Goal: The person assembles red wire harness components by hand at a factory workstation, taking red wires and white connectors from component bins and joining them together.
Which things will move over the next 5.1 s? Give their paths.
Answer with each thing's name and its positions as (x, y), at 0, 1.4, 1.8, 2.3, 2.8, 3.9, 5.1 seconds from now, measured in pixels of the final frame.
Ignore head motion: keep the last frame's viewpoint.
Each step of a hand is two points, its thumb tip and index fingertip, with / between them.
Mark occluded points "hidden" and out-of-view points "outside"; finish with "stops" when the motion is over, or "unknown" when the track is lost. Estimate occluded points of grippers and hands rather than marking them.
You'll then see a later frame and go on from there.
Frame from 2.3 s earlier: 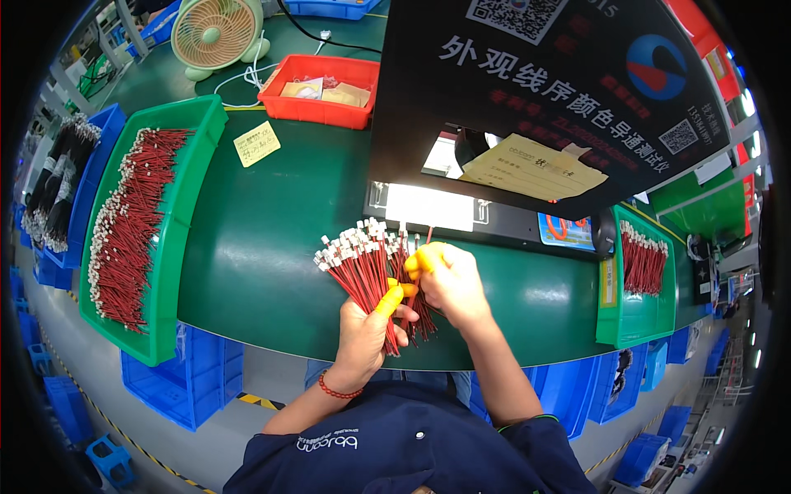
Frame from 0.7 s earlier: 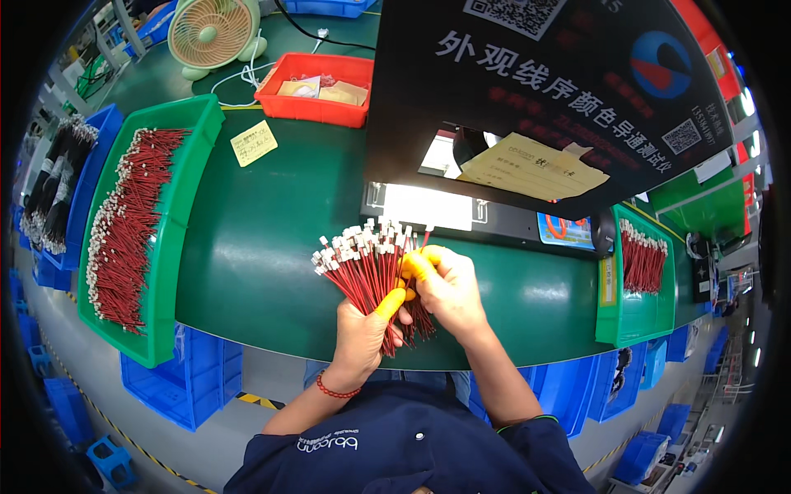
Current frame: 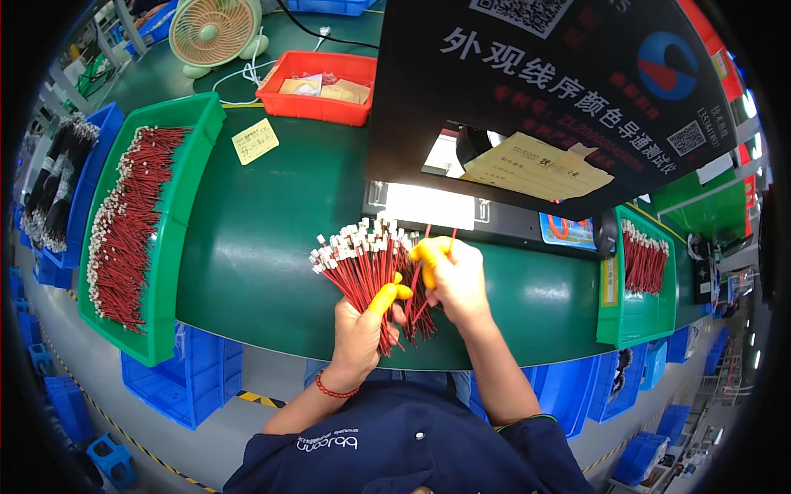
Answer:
right hand: (425, 241)/(418, 258) (415, 256)/(409, 266) (441, 236)/(430, 250) (440, 230)/(431, 253) (417, 256)/(412, 262) (440, 235)/(426, 252) (430, 251)/(417, 262)

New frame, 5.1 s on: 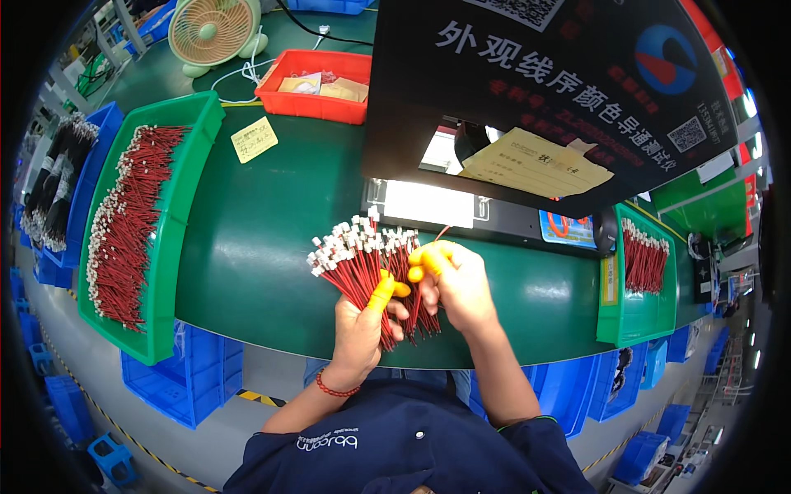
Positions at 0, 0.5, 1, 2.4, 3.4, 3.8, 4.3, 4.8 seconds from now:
right hand: (427, 249)/(414, 260) (428, 236)/(416, 245) (443, 228)/(429, 242) (399, 266)/(397, 276) (441, 231)/(430, 249) (428, 248)/(422, 260) (427, 264)/(423, 284) (440, 234)/(430, 245)

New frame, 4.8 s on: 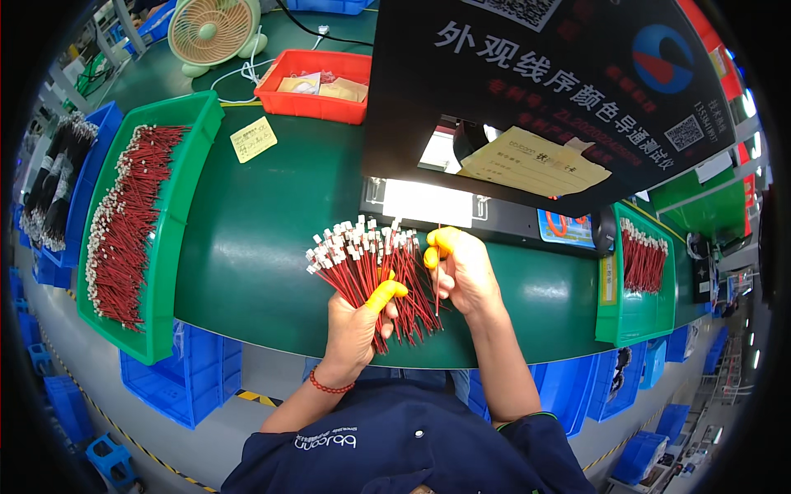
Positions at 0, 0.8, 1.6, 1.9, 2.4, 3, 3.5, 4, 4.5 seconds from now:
fanned bundle of red wires with white connectors: (353, 269) (355, 272) (360, 277) (359, 272) (279, 281) (324, 264) (323, 265) (258, 274) (254, 280)
small batch of red wires with white connectors: (409, 283) (409, 283) (409, 283) (409, 283) (409, 283) (409, 283) (409, 283) (403, 299) (424, 365)
single red wire with white connector: hidden hidden (411, 256) (411, 258) (437, 270) (430, 266) (432, 267) hidden hidden
left hand: (390, 283)/(390, 274) (387, 284)/(393, 280) (391, 288)/(395, 282) (388, 284)/(395, 280) (302, 289)/(306, 284) (349, 275)/(358, 271) (346, 275)/(354, 274) (281, 277)/(287, 270) (271, 280)/(277, 277)
right hand: (438, 233)/(429, 244) (438, 229)/(427, 251) (404, 275)/(400, 276) (408, 275)/(405, 279) (434, 240)/(425, 250) (439, 232)/(428, 251) (431, 236)/(433, 247) (372, 311)/(377, 276) (380, 370)/(376, 357)

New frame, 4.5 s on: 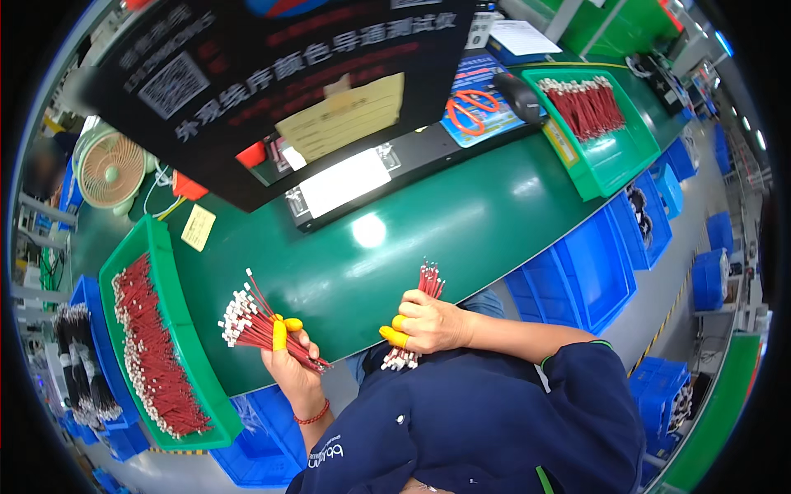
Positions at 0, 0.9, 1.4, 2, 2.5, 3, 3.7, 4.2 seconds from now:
fanned bundle of red wires with white connectors: (262, 331) (248, 314) (250, 306) (251, 328) (360, 257) (319, 282) (341, 271) (331, 274)
small batch of red wires with white connectors: (415, 317) (562, 103) (552, 108) (558, 113) (575, 107) hidden hidden hidden
left hand: (274, 323)/(277, 318) (266, 317)/(276, 322) (267, 315)/(280, 323) (262, 317)/(266, 314) (386, 253)/(386, 247) (337, 275)/(342, 266) (360, 263)/(365, 257) (352, 267)/(360, 262)
right hand: (401, 340)/(390, 331) (546, 132)/(545, 131) (537, 116)/(543, 124) (571, 166)/(564, 169) (499, 208)/(484, 187) (370, 214)/(367, 236) (363, 233)/(363, 238) (369, 232)/(372, 234)

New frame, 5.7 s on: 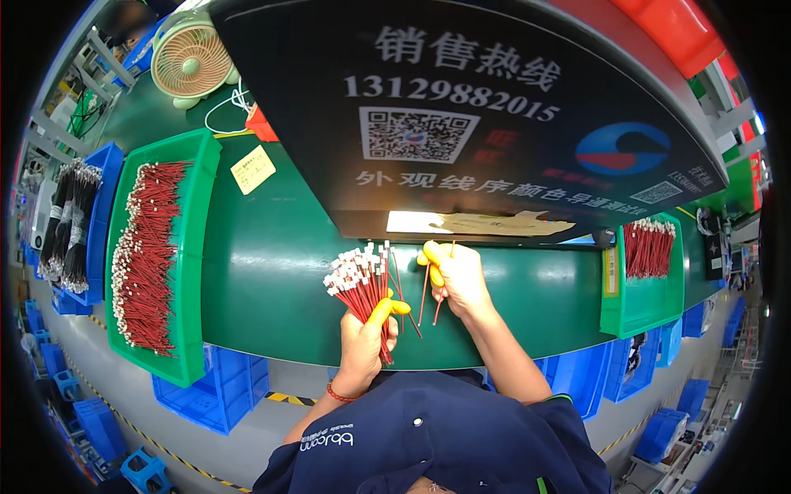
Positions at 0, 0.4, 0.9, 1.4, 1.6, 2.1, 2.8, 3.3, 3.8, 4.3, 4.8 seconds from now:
right hand: (429, 245)/(422, 265) (405, 273)/(404, 274) (432, 252)/(419, 263) (430, 249)/(422, 265) (439, 242)/(428, 257) (417, 266)/(416, 262) (408, 270)/(404, 279) (421, 260)/(419, 273) (430, 245)/(421, 267) (413, 262)/(406, 276) (419, 261)/(417, 262)

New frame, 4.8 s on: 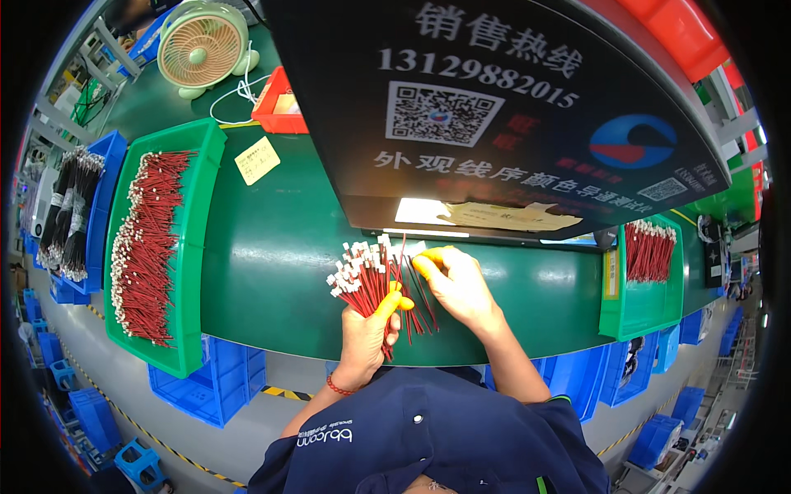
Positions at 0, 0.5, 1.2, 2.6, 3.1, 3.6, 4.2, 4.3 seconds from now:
right hand: (422, 257)/(420, 259) (437, 242)/(428, 262) (434, 234)/(422, 260) (423, 261)/(422, 278) (410, 277)/(412, 282) (432, 243)/(419, 256) (428, 251)/(422, 266) (423, 256)/(424, 263)

